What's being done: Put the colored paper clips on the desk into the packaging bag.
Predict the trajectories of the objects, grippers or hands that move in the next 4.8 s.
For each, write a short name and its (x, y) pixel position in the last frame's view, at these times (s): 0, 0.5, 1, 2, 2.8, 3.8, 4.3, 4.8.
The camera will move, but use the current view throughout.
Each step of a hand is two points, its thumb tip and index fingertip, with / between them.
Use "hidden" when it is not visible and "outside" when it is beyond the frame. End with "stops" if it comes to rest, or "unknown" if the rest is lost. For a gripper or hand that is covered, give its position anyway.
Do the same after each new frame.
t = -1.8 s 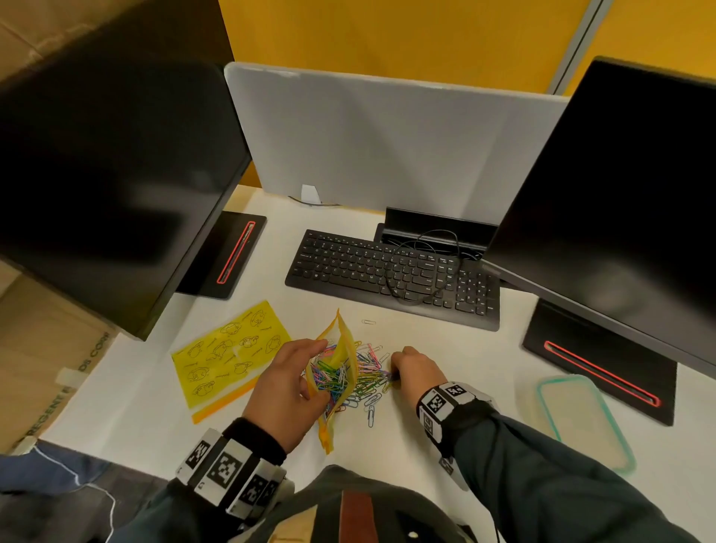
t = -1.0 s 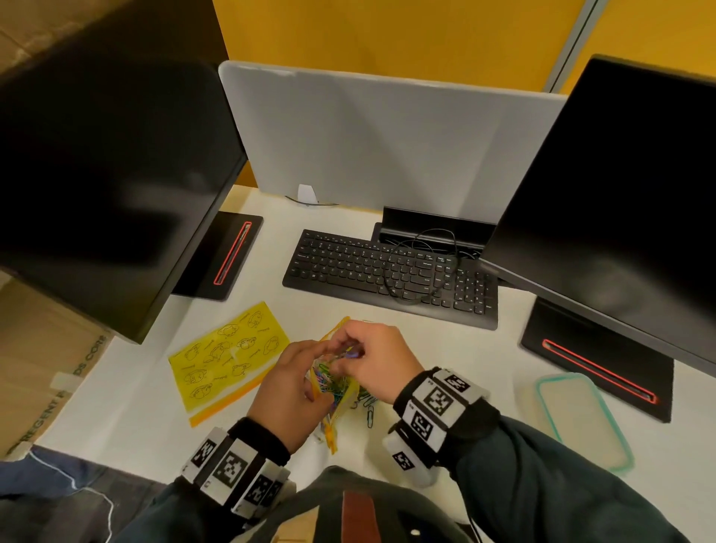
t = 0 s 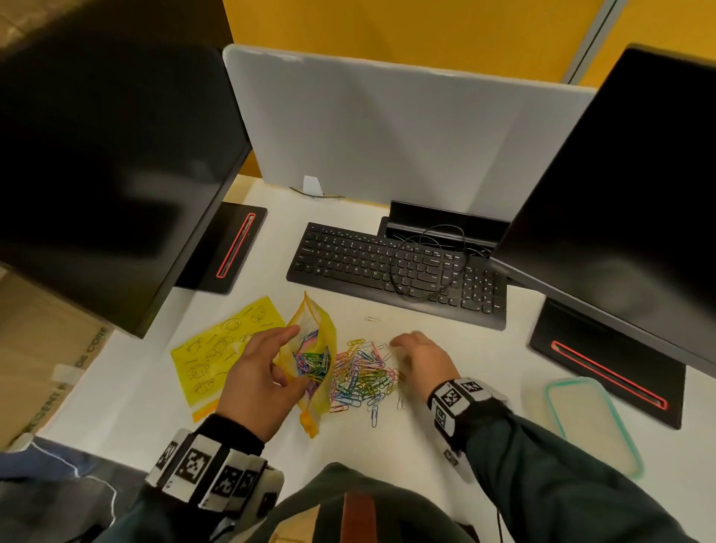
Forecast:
open yellow zip bag: (311, 359) (275, 362) (305, 366) (291, 368) (292, 374) (336, 368) stops
pile of colored paper clips: (364, 375) (341, 379) (352, 382) (340, 386) (378, 392) (388, 399) (388, 399) (381, 388)
left hand: (305, 382)/(304, 329) (273, 382)/(269, 332) (300, 388)/(301, 336) (284, 390)/(283, 339) (284, 394)/(286, 346) (332, 386)/(332, 338) (324, 388)/(329, 339) (324, 388)/(332, 338)
right hand: (402, 362)/(390, 344) (380, 367)/(362, 348) (382, 362)/(375, 356) (342, 346)/(324, 332) (403, 371)/(377, 335) (407, 366)/(405, 354) (350, 340)/(341, 325) (396, 404)/(381, 340)

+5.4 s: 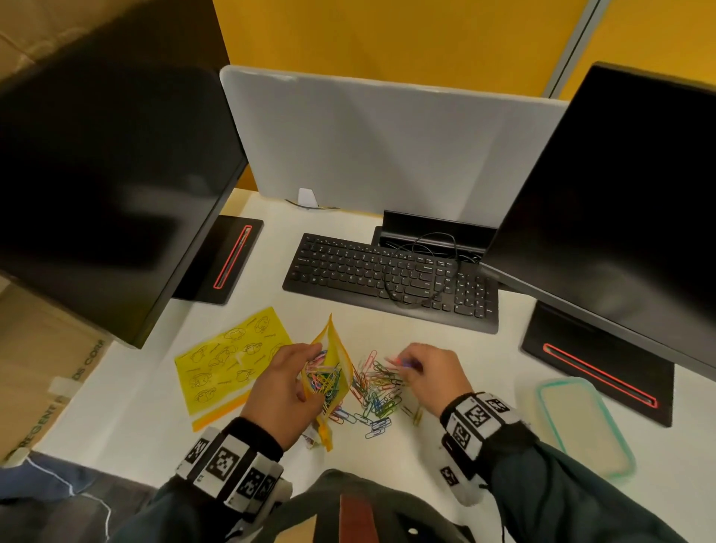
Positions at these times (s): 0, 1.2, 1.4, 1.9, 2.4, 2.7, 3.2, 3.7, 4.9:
open yellow zip bag: (329, 375) (331, 375) (333, 376) (330, 381) (271, 337) (265, 340) (316, 376) (321, 377) (334, 382)
pile of colored paper clips: (378, 395) (371, 391) (375, 392) (363, 404) (366, 377) (383, 380) (392, 387) stops
left hand: (318, 394)/(326, 346) (322, 397)/(329, 346) (324, 398)/(330, 346) (328, 403)/(328, 346) (265, 349)/(260, 303) (262, 353)/(253, 307) (308, 387)/(310, 344) (310, 390)/(318, 346) (329, 400)/(331, 350)
right hand: (402, 364)/(394, 365) (393, 394)/(386, 374) (404, 388)/(399, 383) (340, 359)/(332, 354) (323, 406)/(321, 397) (328, 445)/(309, 400) (413, 378)/(385, 326) (420, 376)/(396, 352) (410, 365)/(403, 361)

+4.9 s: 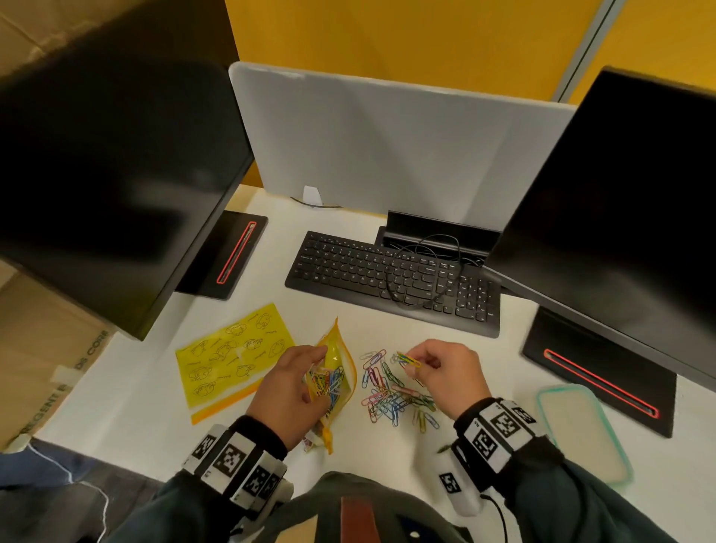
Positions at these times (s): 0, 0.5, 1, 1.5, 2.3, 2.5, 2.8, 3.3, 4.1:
pile of colored paper clips: (394, 394) (394, 394) (394, 394) (380, 394) (375, 405) (375, 405) (375, 405) (375, 405) (367, 395)
right hand: (408, 365)/(402, 361) (329, 358)/(327, 349) (416, 408)/(418, 386) (395, 397)/(366, 359) (402, 375)/(391, 378) (356, 350)/(354, 350) (353, 352)/(342, 330) (419, 410)/(416, 413) (390, 397)/(384, 389)

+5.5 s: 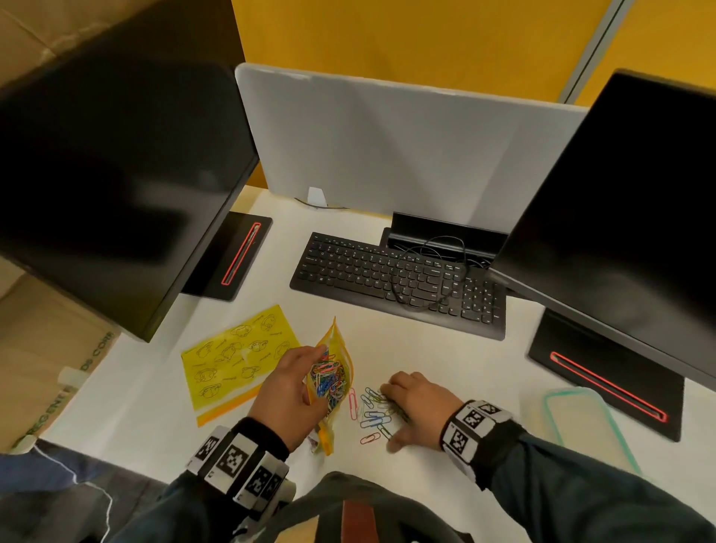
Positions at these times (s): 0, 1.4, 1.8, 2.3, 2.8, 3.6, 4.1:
pile of colored paper clips: (377, 413) (386, 420) (376, 413) (367, 429) (383, 417) (372, 418) (368, 426)
right hand: (386, 441)/(379, 385) (407, 372)/(399, 350) (393, 416)/(389, 391) (368, 427)/(346, 408) (397, 409)/(378, 376) (382, 417)/(358, 382) (378, 401)/(371, 396)

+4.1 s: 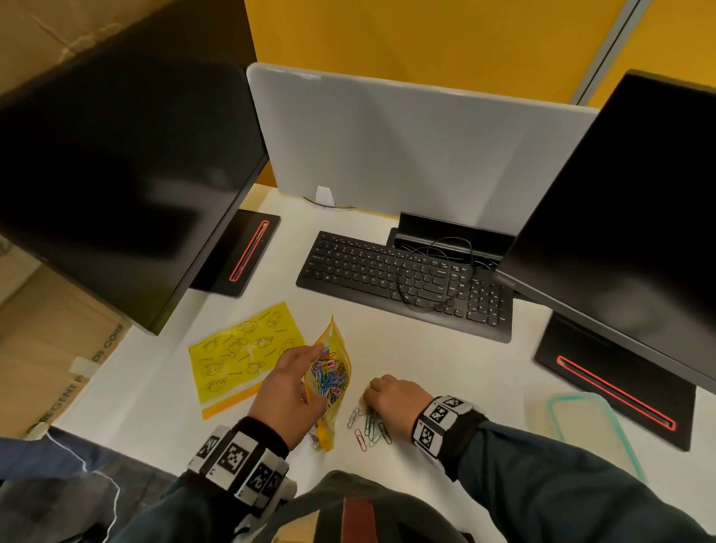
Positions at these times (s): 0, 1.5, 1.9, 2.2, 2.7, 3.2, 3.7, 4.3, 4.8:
right hand: (381, 401)/(374, 395) (407, 404)/(398, 403) (406, 408)/(395, 405) (375, 375)/(368, 367) (418, 400)/(413, 399) (414, 424)/(406, 418) (424, 455)/(412, 436) (422, 444)/(401, 415) (373, 424)/(382, 399)

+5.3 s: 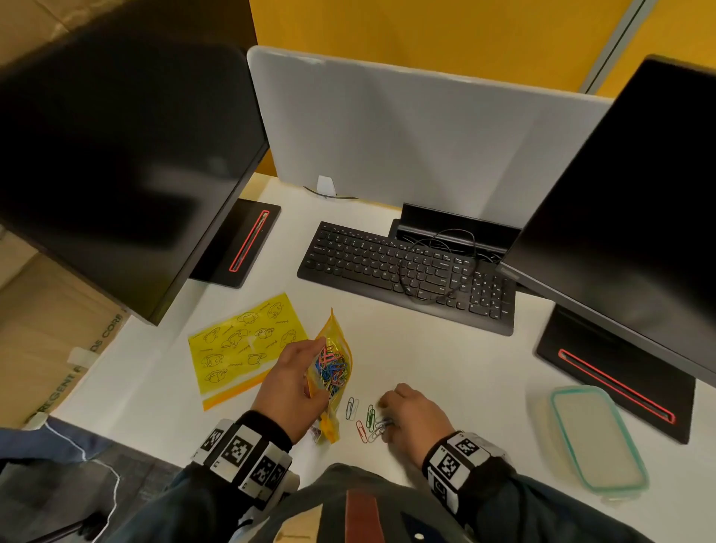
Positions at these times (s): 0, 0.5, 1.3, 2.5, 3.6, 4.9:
pile of colored paper clips: (371, 421) (369, 421) (367, 429) (367, 429) (367, 429) (359, 439)
right hand: (387, 423)/(379, 400) (389, 411)/(382, 403) (329, 360)/(326, 357) (408, 417)/(387, 419) (383, 362)/(374, 359) (378, 443)/(371, 424)

